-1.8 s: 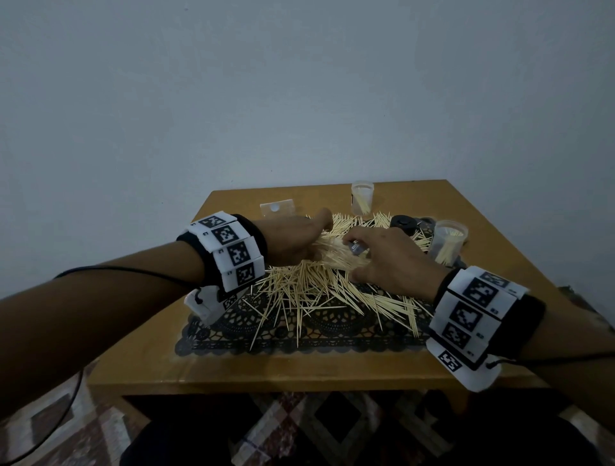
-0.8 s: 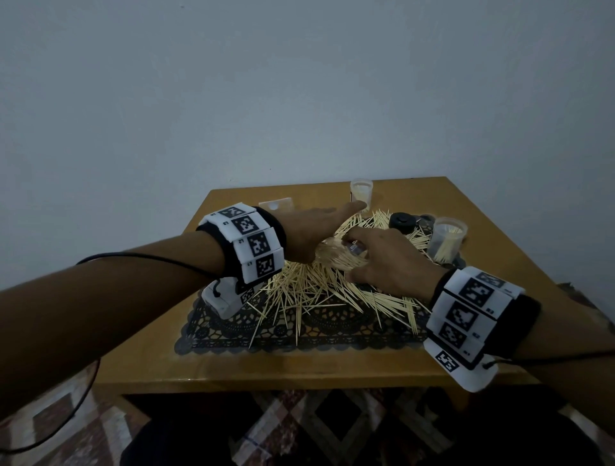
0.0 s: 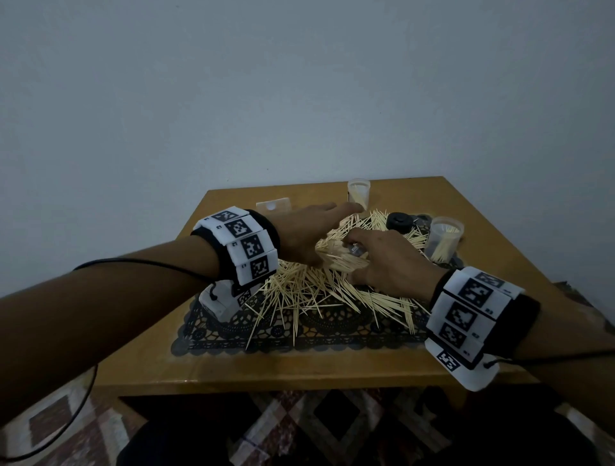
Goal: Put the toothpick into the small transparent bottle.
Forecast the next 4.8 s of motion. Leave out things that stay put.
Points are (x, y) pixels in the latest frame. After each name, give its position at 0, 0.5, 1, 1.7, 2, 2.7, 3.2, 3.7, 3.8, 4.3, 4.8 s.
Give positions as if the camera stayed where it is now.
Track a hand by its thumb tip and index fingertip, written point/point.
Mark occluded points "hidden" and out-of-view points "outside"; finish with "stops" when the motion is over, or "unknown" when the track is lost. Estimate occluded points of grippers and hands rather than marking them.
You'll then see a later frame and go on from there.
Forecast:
small transparent bottle: (347, 256) (353, 248) (358, 238) (360, 240) (355, 243) (353, 238) (352, 236) (350, 241) (347, 241) (341, 249) (361, 235)
left hand: (327, 264)/(361, 208) (309, 253)/(325, 232) (319, 264)/(340, 210) (308, 243)/(320, 200) (305, 269)/(340, 235) (297, 266)/(319, 218) (289, 269)/(308, 229) (310, 284)/(320, 229) (309, 288)/(323, 232) (294, 285)/(355, 251) (305, 266)/(303, 238)
right hand: (344, 278)/(343, 244) (350, 271)/(351, 241) (353, 259)/(357, 230) (351, 262)/(356, 232) (349, 265)/(349, 234) (344, 261)/(344, 229) (345, 258)/(343, 225) (345, 263)/(340, 231) (345, 264)/(340, 232) (339, 275)/(331, 245) (360, 253)/(359, 225)

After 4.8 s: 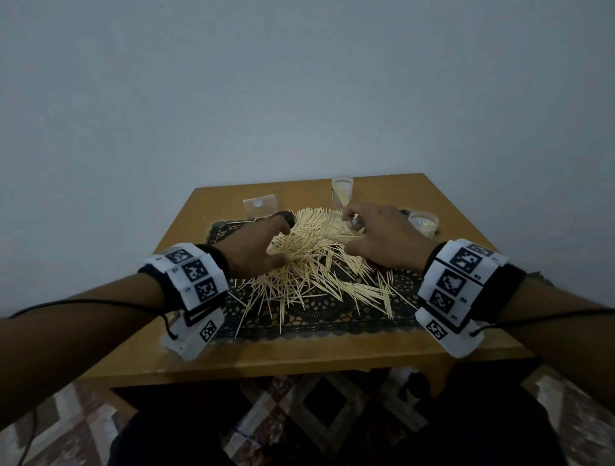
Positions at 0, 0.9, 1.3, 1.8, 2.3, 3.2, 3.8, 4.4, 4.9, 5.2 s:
small transparent bottle: (343, 229) (344, 239) (345, 240) (344, 239) (331, 242) (324, 241) (328, 240) (336, 236) (343, 233) (348, 230)
bunch of toothpicks: hidden hidden (292, 248) (295, 238) (308, 243) (315, 244) hidden hidden hidden hidden
left hand: (290, 259)/(289, 232) (287, 260)/(282, 226) (288, 257)/(277, 250) (285, 250)/(272, 241) (299, 250)/(290, 243) (310, 245)/(304, 233) (287, 249)/(322, 238) (291, 259)/(306, 231) (304, 300)/(324, 263) (306, 275)/(313, 253)
right hand: (342, 246)/(341, 219) (341, 259)/(340, 231) (341, 261)/(339, 234) (345, 259)/(341, 233) (333, 260)/(329, 235) (326, 262)/(322, 235) (327, 261)/(324, 231) (333, 257)/(332, 227) (342, 255)/(341, 227) (345, 252)/(347, 225)

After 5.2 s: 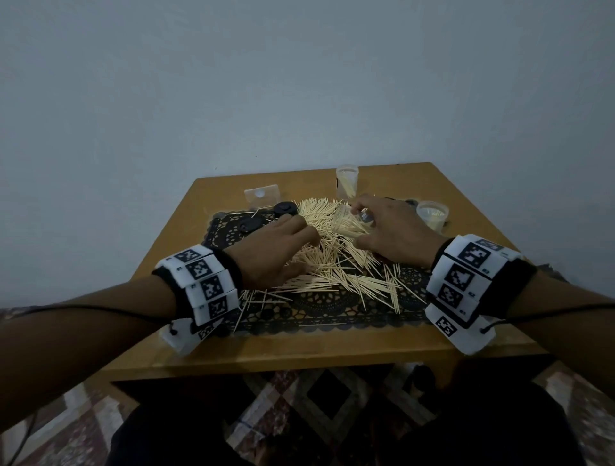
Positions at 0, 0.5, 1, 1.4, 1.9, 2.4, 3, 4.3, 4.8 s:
small transparent bottle: (354, 221) (351, 219) (354, 220) (355, 219) (355, 217) (353, 217) (356, 230) stops
left hand: (309, 267)/(317, 245) (255, 323)/(270, 323) (300, 276)/(314, 274) (312, 322)/(331, 300) (306, 283)/(326, 267) (312, 268)/(314, 227) (308, 262)/(323, 236) (308, 260)/(314, 248) (308, 258)/(309, 253)
right hand: (351, 244)/(352, 215) (348, 239)/(350, 211) (350, 242)/(353, 214) (351, 240)/(353, 211) (352, 239)/(354, 211) (350, 240)/(353, 211) (352, 250)/(350, 221) (353, 255)/(349, 226) (349, 256)/(347, 225)

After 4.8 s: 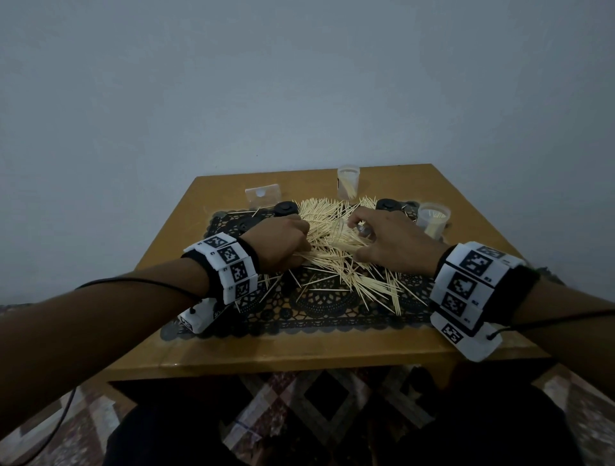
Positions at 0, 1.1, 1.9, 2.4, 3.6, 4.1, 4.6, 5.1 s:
small transparent bottle: (354, 234) (339, 243) (345, 246) (344, 246) (350, 241) (341, 242) (332, 244) (335, 242)
bunch of toothpicks: hidden hidden hidden (307, 252) (307, 245) (313, 239) (320, 243) (326, 244)
left hand: (309, 259)/(310, 253) (319, 243)/(315, 240) (283, 278)/(297, 242) (299, 264)/(306, 246) (293, 248)/(300, 240) (300, 242)/(305, 233) (312, 248)/(313, 226) (313, 242)/(315, 231)
right hand: (350, 257)/(348, 226) (342, 263)/(338, 235) (347, 267)/(342, 238) (347, 265)/(341, 237) (354, 261)/(348, 235) (345, 262)/(339, 234) (335, 263)/(330, 234) (337, 263)/(336, 234)

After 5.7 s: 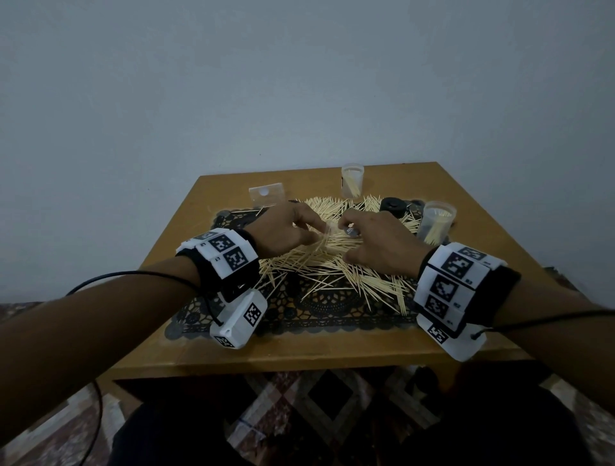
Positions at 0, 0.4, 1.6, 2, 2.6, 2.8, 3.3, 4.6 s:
bunch of toothpicks: hidden hidden hidden hidden hidden hidden (310, 249) (315, 236)
left hand: (315, 236)/(327, 231) (308, 232)/(338, 229) (302, 234)/(307, 227) (313, 244)/(312, 234) (302, 224)/(304, 220) (307, 254)/(306, 227) (310, 258)/(307, 240) (304, 236)/(305, 235)
right hand: (343, 256)/(341, 230) (342, 252)/(338, 224) (334, 253)/(333, 227) (335, 253)/(332, 228) (337, 250)/(335, 225) (348, 239)/(347, 220) (350, 243)/(350, 223) (340, 247)/(344, 226)

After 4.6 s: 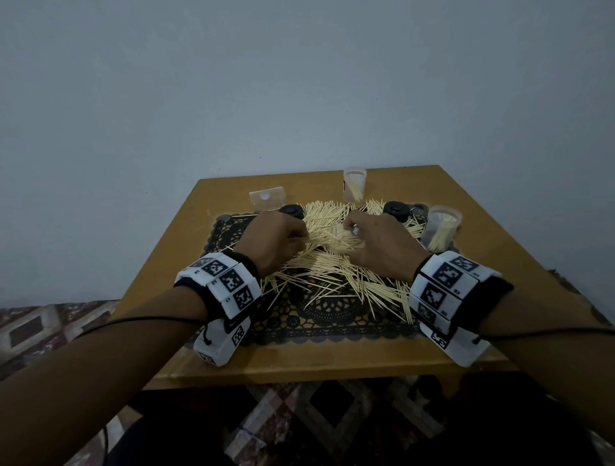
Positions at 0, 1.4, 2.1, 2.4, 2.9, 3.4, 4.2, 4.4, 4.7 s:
bunch of toothpicks: (318, 241) (322, 243) (323, 244) (324, 244) (326, 236) (330, 237) (329, 242) (333, 244) hidden
left hand: (307, 242)/(308, 240) (310, 245)/(314, 233) (312, 242)/(306, 231) (310, 238)/(309, 234) (302, 241)/(315, 224) (299, 251)/(328, 224) (299, 253)/(329, 229) (299, 255)/(333, 239) (297, 234)/(303, 229)
right hand: (343, 253)/(348, 231) (341, 260)/(339, 235) (338, 262)/(334, 234) (336, 262)/(334, 234) (338, 256)/(342, 229) (340, 254)/(342, 225) (339, 258)/(338, 230) (339, 257)/(338, 229) (342, 254)/(343, 225)

